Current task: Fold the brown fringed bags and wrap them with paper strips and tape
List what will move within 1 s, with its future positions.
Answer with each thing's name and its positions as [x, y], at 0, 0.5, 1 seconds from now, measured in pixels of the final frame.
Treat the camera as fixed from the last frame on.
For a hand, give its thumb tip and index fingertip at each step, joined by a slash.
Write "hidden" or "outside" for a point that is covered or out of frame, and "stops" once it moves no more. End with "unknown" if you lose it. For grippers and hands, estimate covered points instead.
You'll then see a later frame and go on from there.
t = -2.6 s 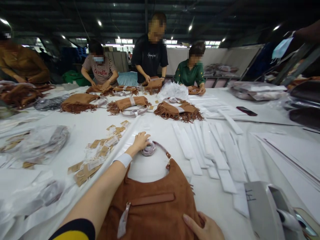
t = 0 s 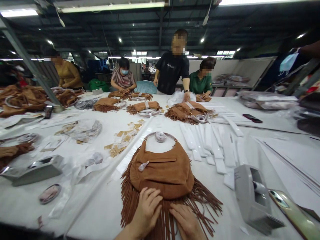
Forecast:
left hand: [156, 203]/[162, 196] [157, 199]/[162, 191] [155, 194]/[160, 187]

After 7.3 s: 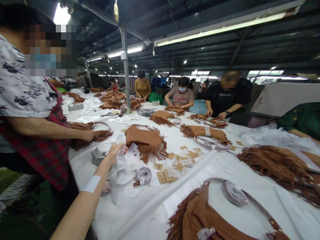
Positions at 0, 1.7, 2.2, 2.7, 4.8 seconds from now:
long white paper strip: [125, 160] [131, 170] [144, 172] outside outside
left hand: [125, 144]/[126, 147] [137, 149]/[136, 150] [145, 148]/[150, 126] outside/[243, 196] outside/[212, 209]

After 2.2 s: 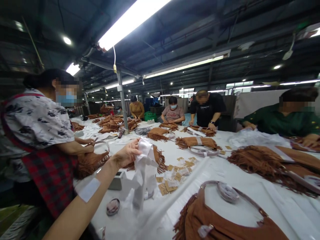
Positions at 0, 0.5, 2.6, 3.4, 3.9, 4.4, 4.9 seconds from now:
long white paper strip: [143, 170] [181, 224] [180, 205] outside outside outside outside
left hand: [142, 154]/[144, 140] [193, 203]/[196, 169] [185, 195]/[185, 184] outside outside outside outside

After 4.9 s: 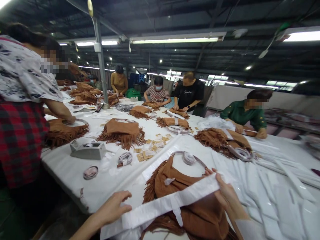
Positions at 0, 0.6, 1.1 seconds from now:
long white paper strip: [167, 203] [181, 191] [166, 194]
left hand: [129, 208]/[131, 199] [186, 188]/[189, 178] [177, 183]/[182, 189]
right hand: [213, 171]/[212, 169] [188, 164]/[186, 158] [193, 154]/[194, 151]

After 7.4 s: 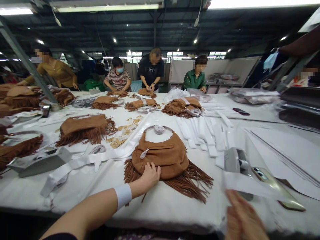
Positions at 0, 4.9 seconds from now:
left hand: [156, 173]/[158, 166] [159, 135]/[157, 135]

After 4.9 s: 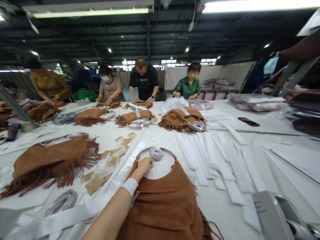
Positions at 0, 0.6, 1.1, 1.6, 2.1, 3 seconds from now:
brown fringed suede bag: [161, 207] [154, 214] [152, 211] [153, 214] [153, 213] [158, 217]
left hand: [154, 165]/[151, 165] outside outside outside/[143, 236] outside outside

